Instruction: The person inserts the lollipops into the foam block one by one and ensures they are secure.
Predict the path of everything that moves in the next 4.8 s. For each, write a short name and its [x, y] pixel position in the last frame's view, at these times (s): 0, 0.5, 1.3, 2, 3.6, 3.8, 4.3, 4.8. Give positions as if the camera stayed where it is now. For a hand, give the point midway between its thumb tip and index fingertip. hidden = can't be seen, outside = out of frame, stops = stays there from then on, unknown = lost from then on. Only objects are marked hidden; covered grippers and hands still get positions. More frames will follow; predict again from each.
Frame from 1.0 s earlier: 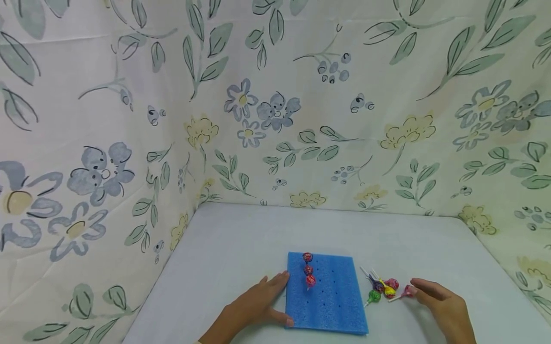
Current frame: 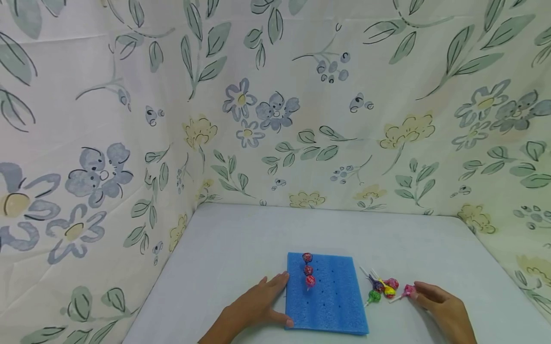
pink lollipop: [409, 291] [410, 291] [410, 286] [409, 282] [375, 279] [368, 280] [352, 281] [338, 283]
right hand: [413, 290] [411, 290] [411, 283] [405, 279] [371, 287] [364, 287] [348, 288] [334, 292]

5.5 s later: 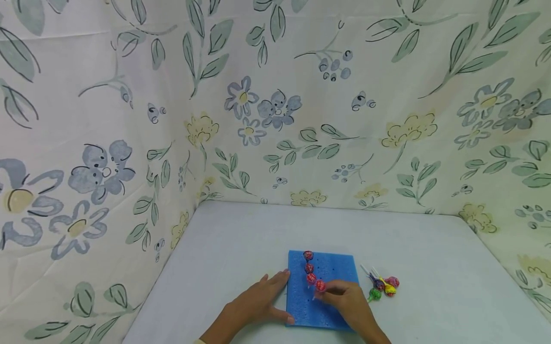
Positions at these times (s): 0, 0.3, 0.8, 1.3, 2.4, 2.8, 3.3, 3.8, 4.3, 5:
pink lollipop: [320, 286] [317, 288] [312, 290] [311, 293] stops
right hand: [316, 296] [312, 297] [309, 300] [310, 301] [346, 289] [364, 286] [382, 284] [394, 281] [399, 279] [395, 282]

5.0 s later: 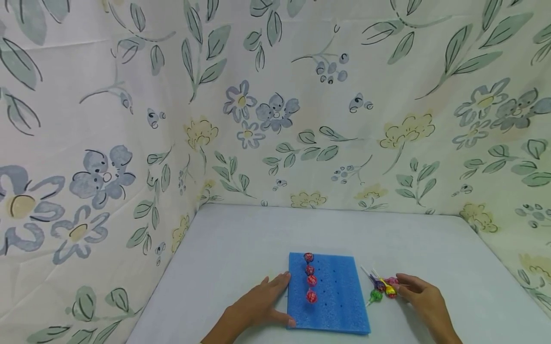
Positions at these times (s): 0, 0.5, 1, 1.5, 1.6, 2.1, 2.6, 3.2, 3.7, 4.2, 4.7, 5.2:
pink lollipop: [393, 283] [393, 282] [400, 279] [401, 276] [401, 274] [397, 271] [384, 270] [363, 267] [351, 262] [337, 258] [328, 257] [324, 257]
right hand: [396, 283] [397, 284] [400, 278] [397, 274] [397, 272] [394, 270] [381, 270] [362, 271] [350, 268] [335, 264] [325, 264] [322, 264]

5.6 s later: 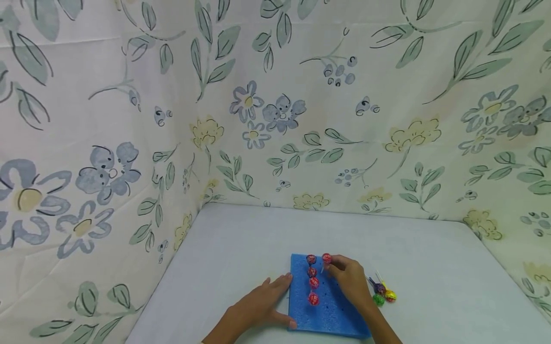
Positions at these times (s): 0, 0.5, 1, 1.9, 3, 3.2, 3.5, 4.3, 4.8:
right hand: [325, 265] [325, 265] [325, 268] [326, 268] [373, 275] [380, 278] [389, 282] [388, 294] [390, 296]

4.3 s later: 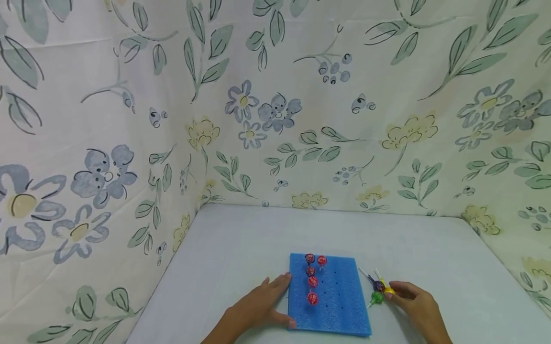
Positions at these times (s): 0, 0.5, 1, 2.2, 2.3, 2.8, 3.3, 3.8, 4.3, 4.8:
yellow lollipop: [389, 290] [389, 291] [394, 284] [383, 272] [381, 271] [372, 270] [359, 266] [343, 267] [334, 268] [328, 268]
right hand: [387, 291] [389, 294] [391, 282] [379, 270] [378, 272] [369, 276] [354, 273] [339, 274] [329, 275] [324, 277]

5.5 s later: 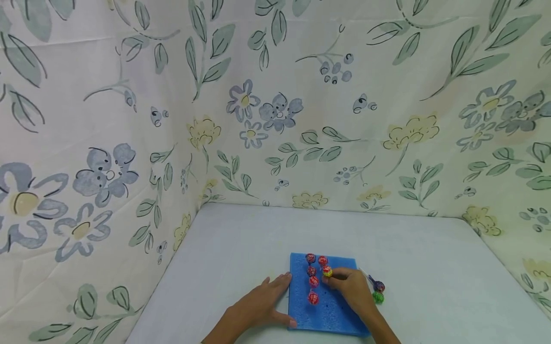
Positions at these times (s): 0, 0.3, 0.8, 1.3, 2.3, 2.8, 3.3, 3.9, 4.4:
purple lollipop: [379, 287] [379, 287] [379, 287] [379, 287] [379, 287] [378, 284] [380, 283] [380, 283] [389, 276]
right hand: [324, 281] [324, 280] [331, 277] [352, 273] [377, 277] [379, 280] [380, 280] [381, 284] [389, 278]

